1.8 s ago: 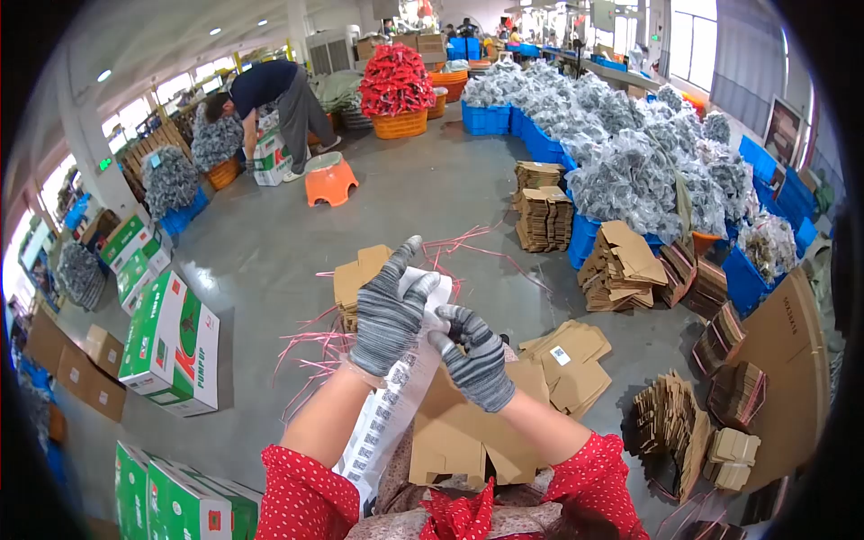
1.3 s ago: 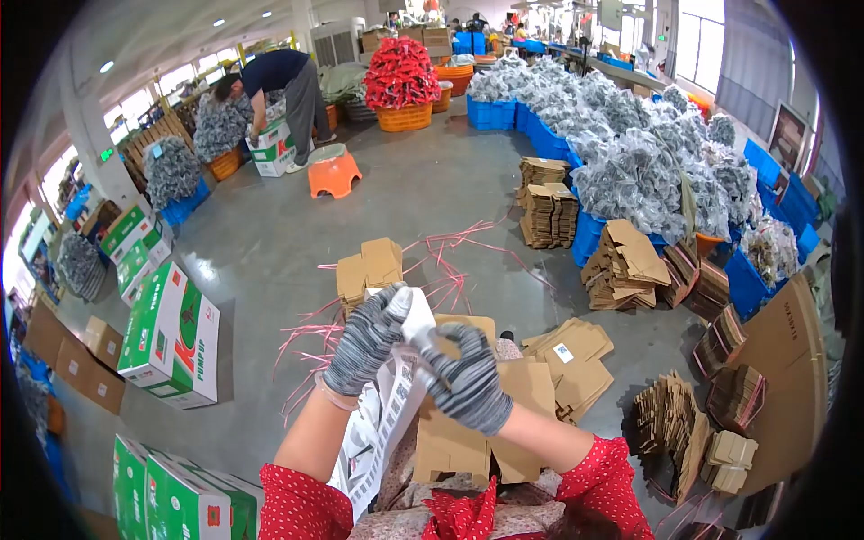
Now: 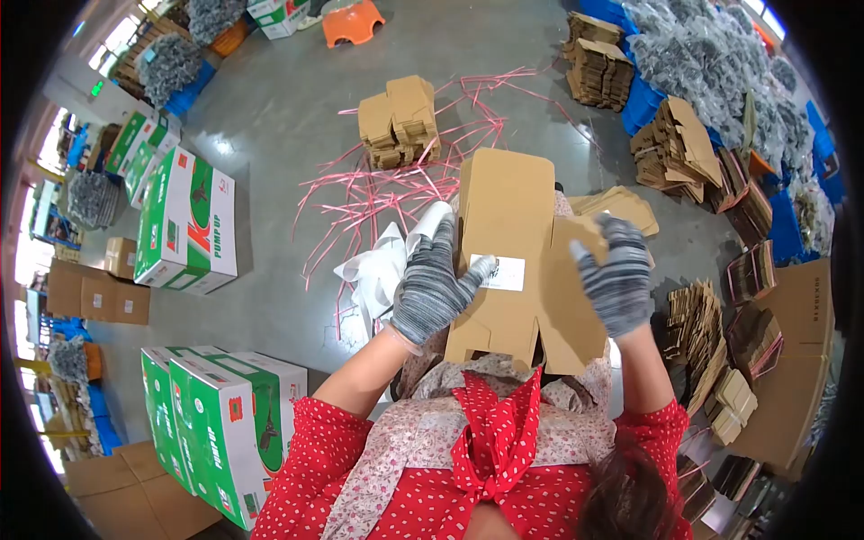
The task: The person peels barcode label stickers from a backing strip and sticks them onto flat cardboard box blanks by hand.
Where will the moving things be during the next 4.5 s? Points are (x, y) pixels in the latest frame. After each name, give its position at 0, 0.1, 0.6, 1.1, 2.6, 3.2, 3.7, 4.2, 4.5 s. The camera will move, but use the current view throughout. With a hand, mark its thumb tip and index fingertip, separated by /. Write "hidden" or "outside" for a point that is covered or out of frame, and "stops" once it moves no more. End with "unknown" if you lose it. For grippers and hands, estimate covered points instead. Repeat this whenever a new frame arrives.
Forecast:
white label backing strip: (385, 267) (384, 264) (388, 266) (381, 275) (412, 275) (379, 301) (379, 270) (384, 272) (392, 267)
flat cardboard box blank: (529, 267) (532, 265) (535, 263) (619, 203) (621, 233) stops
white barcode sticker: (497, 273) (495, 275) (490, 277) (598, 177) (620, 227) stops
white barcode sticker: hidden hidden hidden hidden (445, 191) (524, 248) (499, 269) stops
left hand: (488, 264)/(445, 215) (497, 278)/(472, 216) (480, 249)/(451, 219) (463, 235)/(434, 201) (434, 145)/(434, 119) (418, 240)/(396, 204) (485, 268)/(442, 222) (514, 288)/(458, 205) (503, 261)/(452, 222)
right hand: (581, 244)/(598, 225) (621, 244)/(636, 236) (602, 277)/(621, 262) (673, 238)/(677, 230) (469, 227)/(467, 196) (565, 246)/(550, 256) (519, 262)/(521, 272) (615, 255)/(632, 239) (611, 266)/(619, 251)

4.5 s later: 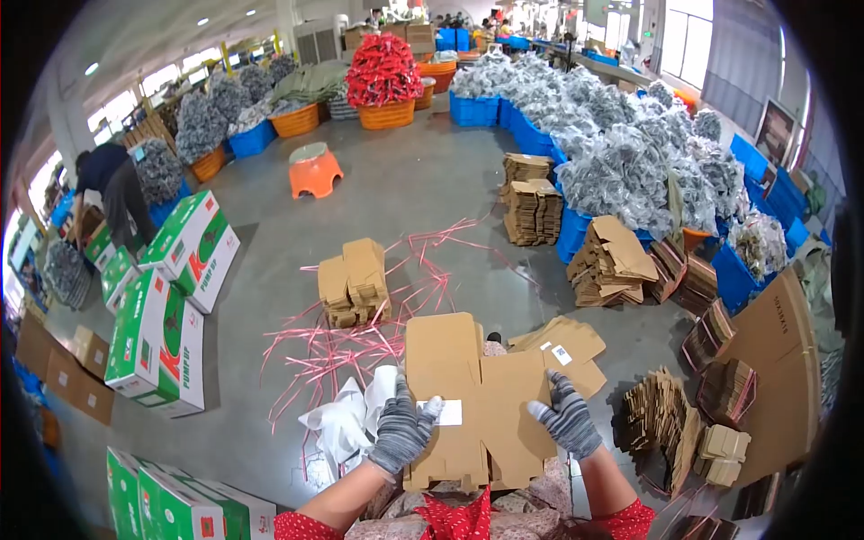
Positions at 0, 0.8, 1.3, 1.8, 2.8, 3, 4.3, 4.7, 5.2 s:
white label backing strip: (351, 418) (381, 413) (381, 415) (364, 403) (357, 422) (342, 406) (360, 416) (370, 430) (381, 420)
flat cardboard box blank: (475, 402) (561, 362) (561, 362) (561, 362) (561, 362) (561, 362) (561, 362) hidden hidden
flat cardboard box blank: hidden (464, 418) (464, 418) (464, 418) (464, 418) (464, 418) (474, 407) (566, 358) (562, 363)
white barcode sticker: (441, 412) (552, 356) (552, 356) (552, 356) (552, 356) (552, 356) (552, 356) hidden hidden
white barcode sticker: hidden hidden hidden hidden (382, 377) (424, 364) (434, 415) (556, 340) (549, 359)
left hand: (443, 410)/(398, 381) (409, 324)/(387, 280) (408, 325)/(410, 316) (367, 320)/(367, 301) (370, 338)/(372, 312) (329, 340)/(326, 316) (438, 406)/(402, 373) (378, 387)/(362, 357) (408, 314)/(396, 278)
right hand: (537, 397)/(544, 383) (448, 368)/(459, 343) (425, 357)/(425, 341) (412, 388)/(410, 365) (395, 398)/(392, 390) (444, 382)/(445, 375) (531, 406)/(542, 391) (605, 363)/(616, 355) (431, 368)/(434, 345)

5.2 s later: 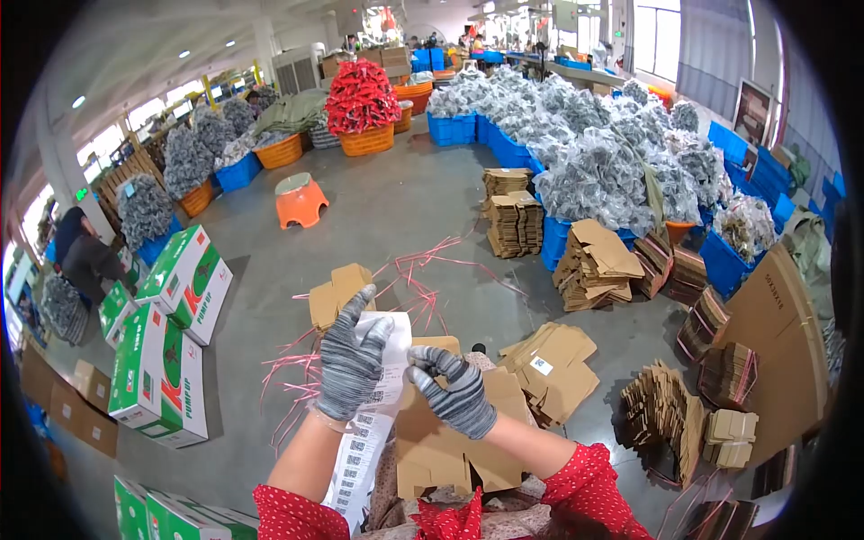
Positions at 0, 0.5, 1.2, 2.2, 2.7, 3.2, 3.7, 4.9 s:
white label backing strip: (367, 425) (364, 422) (359, 431) (331, 433) (337, 432) (344, 434) (358, 436) (351, 437)
flat cardboard box blank: (454, 432) (454, 432) (454, 432) (454, 432) (451, 416) (462, 412) (551, 369) (550, 365)
white barcode sticker: hidden hidden (387, 359) (433, 430) (432, 431) (432, 427) (540, 366) (532, 367)
left hand: (385, 327)/(371, 295) (375, 333)/(372, 309) (363, 344)/(379, 337) (391, 418)/(360, 396) (422, 437)/(381, 397) (424, 418)/(388, 401) (362, 384)/(340, 356) (366, 360)/(370, 344)
right hand: (412, 376)/(413, 355) (399, 374)/(401, 353) (398, 379)/(398, 363) (436, 422)/(441, 421) (477, 402)/(484, 387) (514, 404)/(526, 388) (578, 369)/(585, 360) (392, 396)/(391, 377)

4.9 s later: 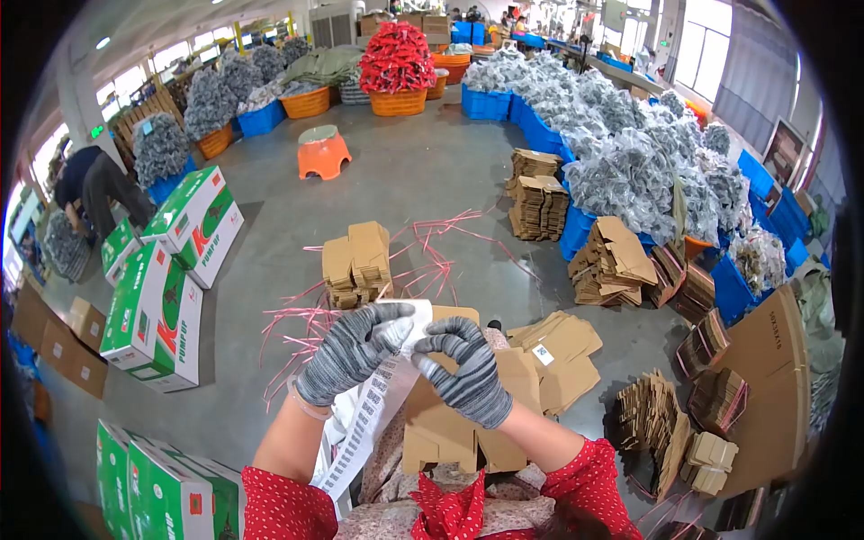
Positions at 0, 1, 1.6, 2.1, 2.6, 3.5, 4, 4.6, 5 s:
white label backing strip: (370, 405) (346, 397) (353, 392) (351, 396) (366, 406) (389, 404) (383, 407) (331, 330) (334, 364)
flat cardboard box blank: (464, 405) (464, 405) (472, 392) (470, 392) (557, 358) stops
white barcode sticker: (408, 337) (438, 399) (440, 400) (440, 398) (550, 350) (541, 361) stops
left hand: (399, 322)/(402, 306) (423, 398)/(395, 372) (449, 398)/(398, 359) (440, 389)/(392, 364) (375, 360)/(359, 334) (422, 311)/(425, 308) (412, 300)/(413, 293) (318, 316)/(314, 301) (316, 329)/(313, 322)
right hand: (417, 364)/(419, 344) (453, 390)/(462, 381) (525, 393)/(538, 386) (527, 387)/(538, 374) (593, 373)/(602, 369) (434, 343)/(440, 320) (432, 348)/(440, 324) (423, 465)/(371, 416) (412, 432)/(392, 389)

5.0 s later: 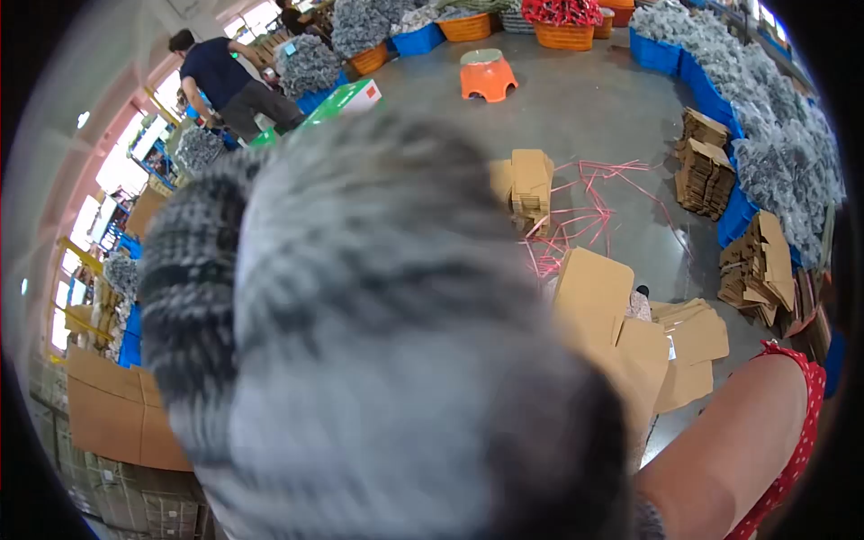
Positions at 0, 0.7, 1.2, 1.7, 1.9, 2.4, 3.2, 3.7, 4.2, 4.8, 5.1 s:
white label backing strip: (474, 287) (461, 347) (474, 324) (485, 321) (487, 324) (478, 330) (511, 334) (511, 336) (504, 331) (465, 341) (471, 324)
flat cardboard box blank: (610, 337) (610, 337) (610, 337) (616, 356) (614, 357) (707, 333) (688, 349) stops
white barcode sticker: hidden (570, 361) (562, 357) (563, 358) (559, 358) (709, 297) (681, 336) stops
white barcode sticker: hidden hidden hidden hidden hidden hidden hidden (582, 259) (554, 278) (583, 351) (564, 360)
left hand: (464, 246)/(462, 238) (513, 312)/(491, 277) (559, 355)/(529, 300) (582, 369)/(549, 297) (584, 367)/(545, 300) (523, 307)/(507, 273) (566, 230)/(553, 186) (574, 238)/(576, 242) (554, 226)/(562, 216) (514, 315)/(505, 289) (541, 341)/(521, 308)
right hand: (542, 395)/(540, 337) (597, 361)/(588, 359) (580, 358)/(587, 350) (654, 384)/(665, 386) (653, 383)/(667, 384) (723, 374)/(732, 369) (582, 281)/(601, 254) (574, 279)/(583, 260) (556, 300)/(564, 277) (611, 357)/(608, 350) (583, 359)/(586, 357)

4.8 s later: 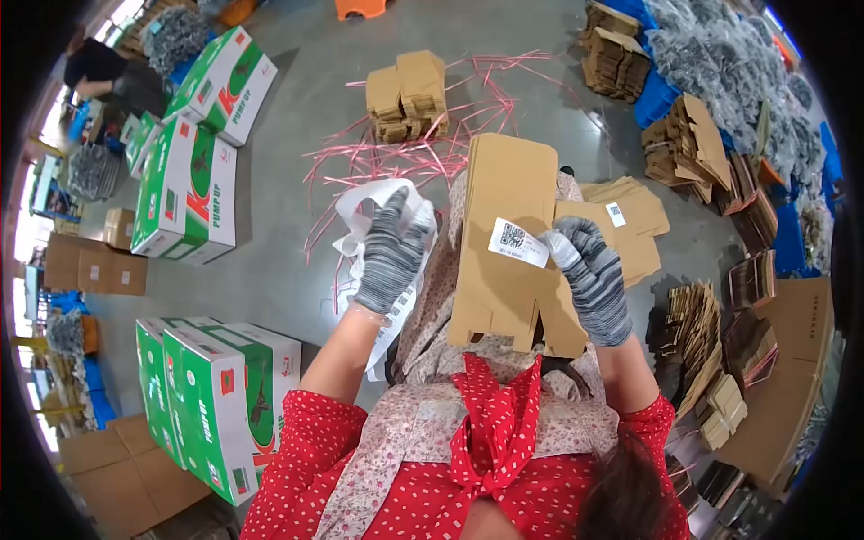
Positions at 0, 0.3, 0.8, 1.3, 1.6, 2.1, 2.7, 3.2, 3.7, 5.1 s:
white label backing strip: (378, 263) (381, 242) (388, 244) (379, 248) (407, 254) (440, 238) (425, 262) (421, 261) (407, 233) (384, 250)
flat cardboard box blank: (518, 251) (518, 251) (533, 252) (612, 200) (630, 229) (643, 228) stops
flat cardboard box blank: hidden hidden hidden (559, 266) (559, 266) (559, 266) (559, 266) (559, 266) (559, 266) (533, 249)
white barcode sticker: (518, 243) (498, 259) (496, 260) (592, 173) (623, 214) stops
white barcode sticker: hidden hidden hidden hidden hidden hidden (479, 154) (474, 157) (437, 204) (495, 261)
left hand: (426, 219)/(408, 192) (466, 242)/(433, 210) (510, 274)/(453, 202) (450, 220)/(425, 186) (415, 178)/(395, 142) (484, 106)/(465, 69) (474, 135)/(479, 134) (471, 133)/(482, 136) (401, 140)/(405, 105) (491, 271)/(453, 208)
right hand: (554, 244)/(547, 237) (520, 253)/(523, 249) (610, 255)/(629, 245) (662, 237)/(669, 230) (666, 242)/(676, 239) (496, 182)/(506, 154) (483, 179)/(491, 155) (485, 186)/(488, 166) (476, 233)/(483, 213) (610, 241)/(628, 236)

